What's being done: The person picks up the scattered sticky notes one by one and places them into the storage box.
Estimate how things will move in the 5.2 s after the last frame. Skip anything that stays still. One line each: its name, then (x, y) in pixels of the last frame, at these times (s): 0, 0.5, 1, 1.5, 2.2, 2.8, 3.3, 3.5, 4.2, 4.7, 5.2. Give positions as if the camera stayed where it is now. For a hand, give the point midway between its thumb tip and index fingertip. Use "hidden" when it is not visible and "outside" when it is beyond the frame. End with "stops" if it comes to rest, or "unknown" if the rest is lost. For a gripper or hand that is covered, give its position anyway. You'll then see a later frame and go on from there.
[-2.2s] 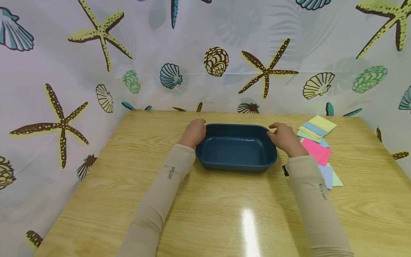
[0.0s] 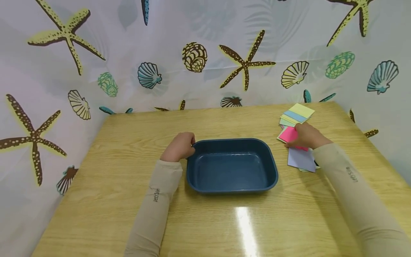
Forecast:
pink sticky note pad: (291, 136) (291, 137) (255, 146) (215, 155) (207, 171) stops
pale green sticky note pad: hidden hidden (286, 139) (286, 139) (286, 139) (286, 139) (286, 139) (286, 139) (287, 136) (262, 124) (213, 158)

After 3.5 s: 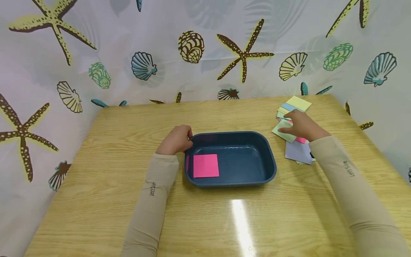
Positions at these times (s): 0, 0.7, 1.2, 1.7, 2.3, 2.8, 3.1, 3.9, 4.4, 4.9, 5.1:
pale green sticky note pad: (286, 131) (285, 130) (261, 117) (211, 153) (202, 163) stops
pink sticky note pad: (301, 139) (301, 139) (301, 139) (301, 139) (301, 139) (301, 139) (301, 139) (301, 139) (293, 132) stops
right hand: (278, 125) (281, 130) (258, 121) (211, 153) (203, 164) (202, 166) (201, 167) (268, 117) (288, 132) stops

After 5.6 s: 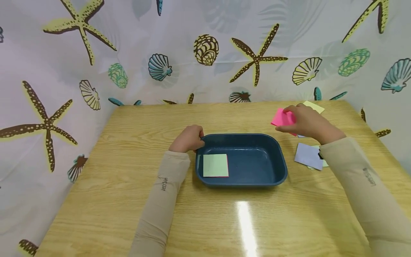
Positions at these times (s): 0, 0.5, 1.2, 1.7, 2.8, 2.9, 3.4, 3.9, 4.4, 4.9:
pink sticky note pad: (285, 121) (232, 146) (213, 163) stops
lavender sticky note pad: (309, 156) (309, 156) (309, 156) (309, 156) (309, 156) (309, 156) (309, 156) (308, 155) (305, 155) (293, 138)
right hand: (278, 122) (228, 146) (211, 163) (210, 164) (213, 164) (215, 156) (281, 135) (296, 153) (295, 152) (283, 137)

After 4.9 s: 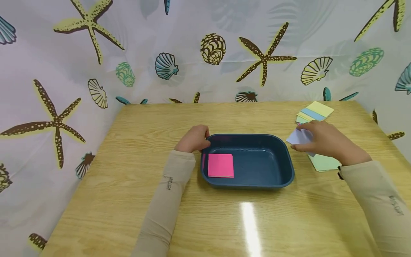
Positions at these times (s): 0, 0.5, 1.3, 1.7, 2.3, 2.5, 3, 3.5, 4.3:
lavender sticky note pad: (301, 140) (255, 146) (219, 161) (219, 163) stops
right hand: (291, 138) (246, 144) (214, 160) (214, 163) (213, 164) (214, 156) (290, 100) (316, 108) (317, 115)

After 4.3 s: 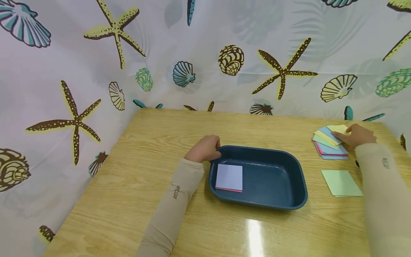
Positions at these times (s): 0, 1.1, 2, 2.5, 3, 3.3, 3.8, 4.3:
yellow sticky note pad: (340, 131) (335, 129) (240, 157) (229, 174) stops
right hand: (337, 132) (330, 130) (241, 160) (231, 176) (229, 178) (229, 174) (298, 115) (323, 130)

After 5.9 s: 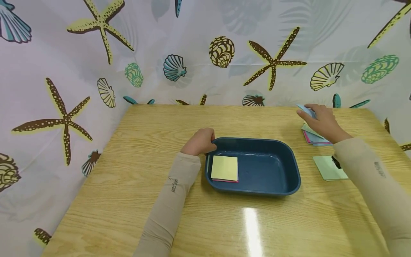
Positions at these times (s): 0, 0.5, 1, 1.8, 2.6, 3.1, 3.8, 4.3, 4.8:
light blue sticky note pad: (307, 111) (251, 137) (227, 160) (222, 167) stops
right hand: (297, 110) (245, 137) (225, 161) (222, 169) (217, 167) (223, 157) (310, 152) unknown

